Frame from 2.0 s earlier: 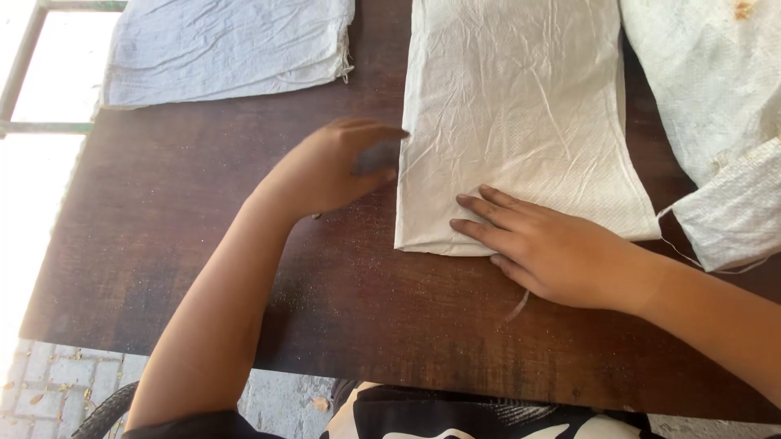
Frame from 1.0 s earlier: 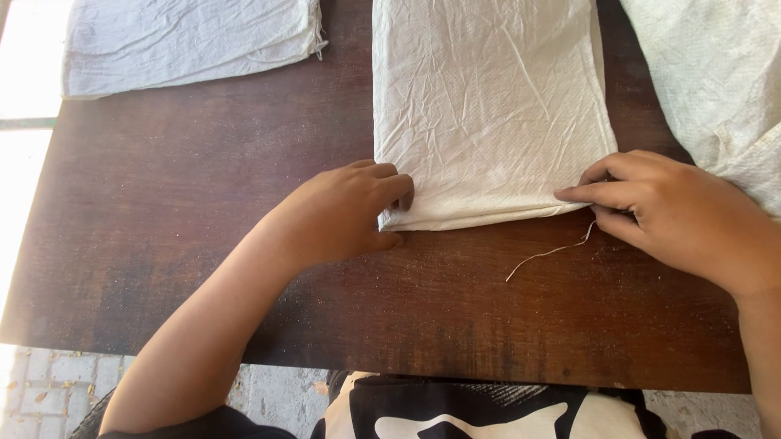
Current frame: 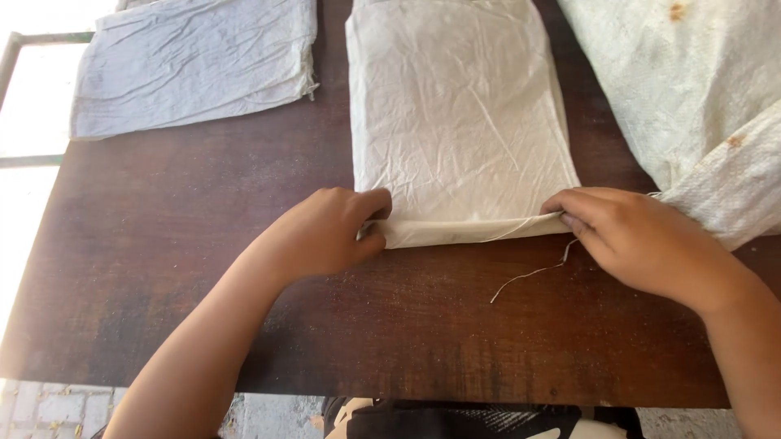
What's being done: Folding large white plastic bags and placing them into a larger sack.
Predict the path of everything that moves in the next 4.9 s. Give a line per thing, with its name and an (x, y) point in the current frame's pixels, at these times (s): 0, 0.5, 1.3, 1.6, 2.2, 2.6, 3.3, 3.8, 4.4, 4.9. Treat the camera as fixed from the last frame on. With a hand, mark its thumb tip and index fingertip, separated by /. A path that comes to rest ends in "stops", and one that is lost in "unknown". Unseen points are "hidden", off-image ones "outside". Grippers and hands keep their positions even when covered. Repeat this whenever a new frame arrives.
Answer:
white woven plastic bag: (458, 116) (464, 110) (471, 106) (470, 133) (469, 126) (469, 128) (471, 145) (473, 135) stops
left hand: (379, 233)/(376, 216) (375, 201)/(383, 194) (375, 224)/(384, 199) (371, 252)/(386, 231) (378, 202)/(388, 195) (387, 234)/(399, 205) (374, 258)/(398, 223) (381, 204)/(395, 188) (381, 232)/(396, 198) (366, 238)/(377, 204)
right hand: (561, 224)/(545, 203) (550, 204)/(538, 189) (564, 220)/(554, 193) (573, 249)/(562, 226) (550, 234)/(534, 209) (543, 255)/(515, 221) (567, 257)/(542, 222) (567, 220)/(543, 201) (544, 246)/(516, 204) (547, 243)/(513, 205)

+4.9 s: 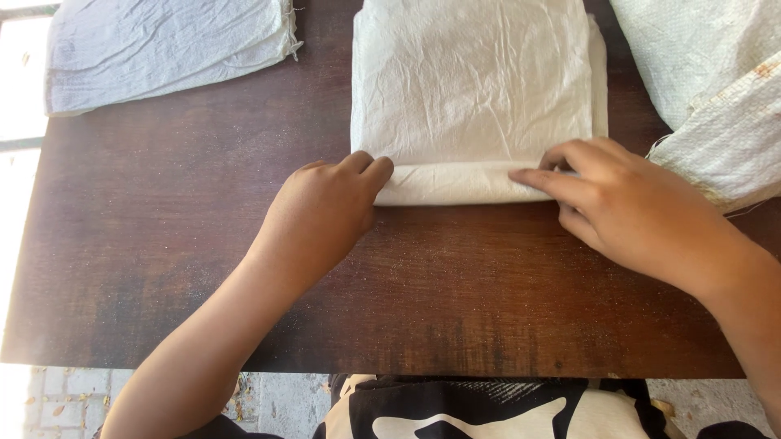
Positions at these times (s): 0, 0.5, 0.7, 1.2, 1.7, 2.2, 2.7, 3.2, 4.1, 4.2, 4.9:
white woven plastic bag: (478, 95) (474, 104) (476, 104) (482, 99) (484, 107) (478, 135) (495, 131) (491, 126) (502, 145) (504, 143) (490, 137)
left hand: (363, 213)/(372, 177) (364, 172)/(377, 156) (368, 169)/(382, 148) (397, 225)/(436, 169) (384, 208)/(402, 166) (386, 191)/(396, 169) (396, 193)/(434, 157) (379, 190)/(442, 155) (387, 158)/(418, 130) (392, 148)/(418, 124) (457, 198)/(470, 118)
right hand: (554, 212)/(517, 174) (562, 188)/(546, 153) (544, 219)/(522, 176) (540, 217)/(510, 166) (555, 208)/(522, 161) (571, 216)/(552, 184) (548, 238)/(501, 183) (550, 210)/(497, 164) (515, 226)/(489, 154) (506, 216)/(483, 144) (503, 134)/(522, 115)

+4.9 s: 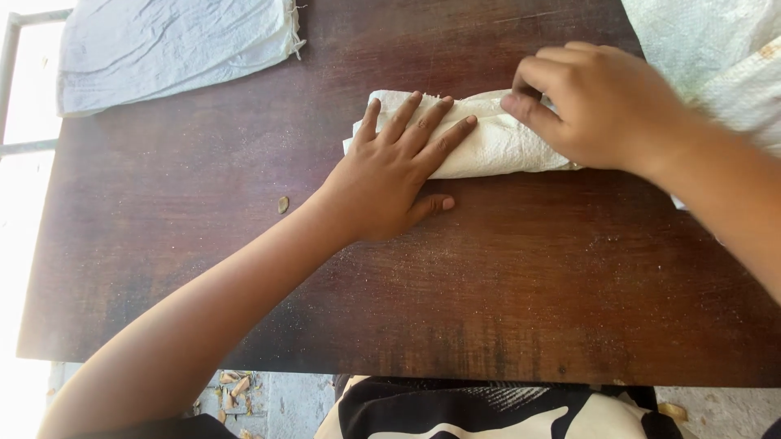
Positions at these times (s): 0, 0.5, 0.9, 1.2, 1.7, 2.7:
white woven plastic bag: (494, 137) (498, 136) (500, 177) (494, 172) (476, 137) (479, 157)
left hand: (459, 199)/(473, 117) (435, 174)/(449, 131) (427, 213)/(452, 184) (445, 181)/(440, 162) (448, 125)/(436, 118) (444, 175)/(445, 121)
right hand: (508, 134)/(529, 113) (521, 106)/(541, 109) (522, 221)/(519, 168) (513, 185)/(522, 151) (487, 165)/(509, 115) (491, 187)/(490, 122)

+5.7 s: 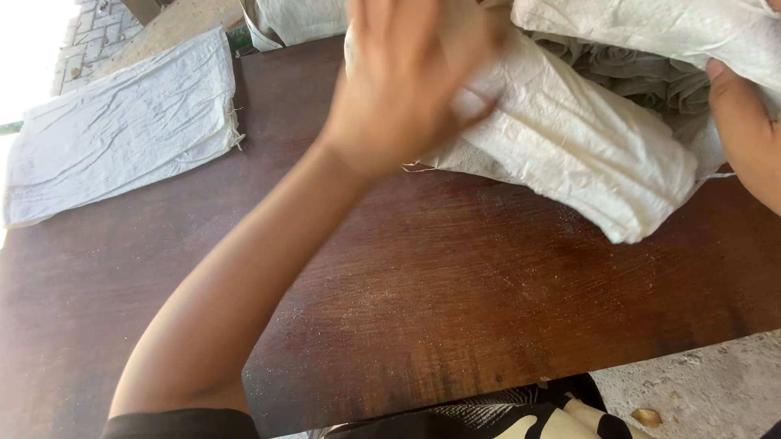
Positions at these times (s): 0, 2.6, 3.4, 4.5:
white woven plastic bag: (555, 132) (542, 88) (550, 78) (533, 60)
large white woven sack: (659, 43) (537, 120) (540, 114) (574, 106)
left hand: (512, 128)/(541, 95) (414, 15)/(415, 2) (508, 33)/(526, 3) (508, 191)/(510, 185)
right hand: (728, 96)/(724, 82) (520, 14)/outside (545, 111)/(561, 35) (591, 65)/(557, 34)

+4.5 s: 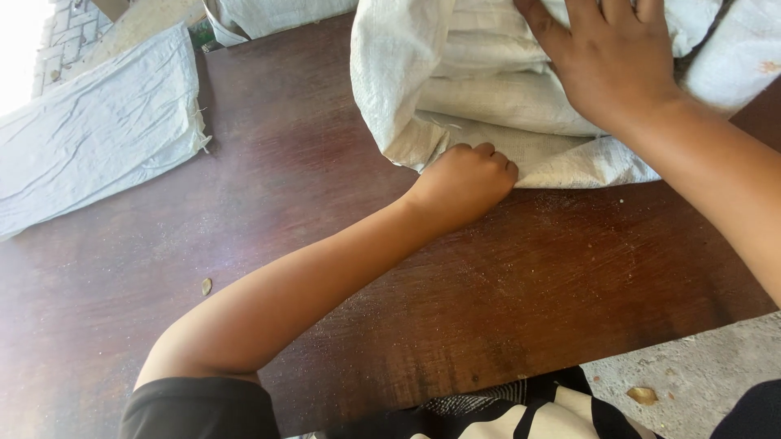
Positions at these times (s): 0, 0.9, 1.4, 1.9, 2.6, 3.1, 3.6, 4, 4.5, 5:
white woven plastic bag: (98, 132) (98, 132) (98, 132) (98, 132) (75, 146) (113, 177) (167, 224) (226, 208) (260, 197) (295, 190)
large white woven sack: (555, 91) (540, 83) (538, 79) (509, 98) (433, 59) (429, 74) (465, 88) (468, 75) (389, 112) (389, 112)
left hand: (491, 181)/(493, 174) (477, 176)/(476, 171) (474, 174)/(476, 167) (420, 170)/(435, 139) (216, 153)/(192, 138) (260, 187)/(265, 191) (376, 261)/(371, 246) (414, 335)/(409, 314) (403, 273)/(407, 261) (196, 254)/(197, 239)
right hand: (572, 47)/(536, 14) (610, 60)/(524, 30) (483, 117)/(447, 45) (504, 118)/(473, 53) (385, 150)/(395, 125) (321, 175)/(328, 159) (403, 111)/(412, 64) (464, 128)/(497, 88) (406, 175)/(404, 127) (462, 282)/(429, 217)

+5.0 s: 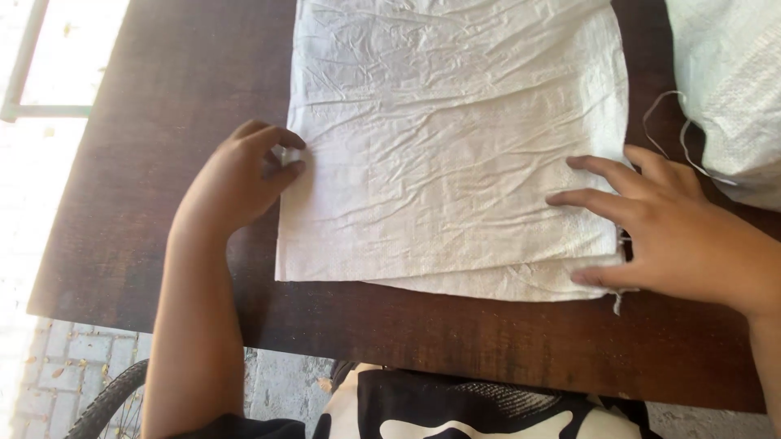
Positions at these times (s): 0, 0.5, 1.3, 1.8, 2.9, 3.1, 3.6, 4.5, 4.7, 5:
white woven plastic bag: (461, 128) (433, 120) (461, 41) (420, 48) (450, 122) (463, 158) (463, 178) (467, 107) (482, 122) (493, 112)
left hand: (299, 162)/(301, 145) (272, 164)/(294, 139) (303, 153)/(302, 130) (296, 141)/(266, 79) (405, 211)/(420, 167) (399, 269)/(418, 220) (407, 334)/(423, 295) (397, 226)/(413, 202) (390, 208)/(404, 194) (390, 184)/(400, 173)
right hand: (571, 279)/(551, 197) (566, 283)/(539, 227) unknown

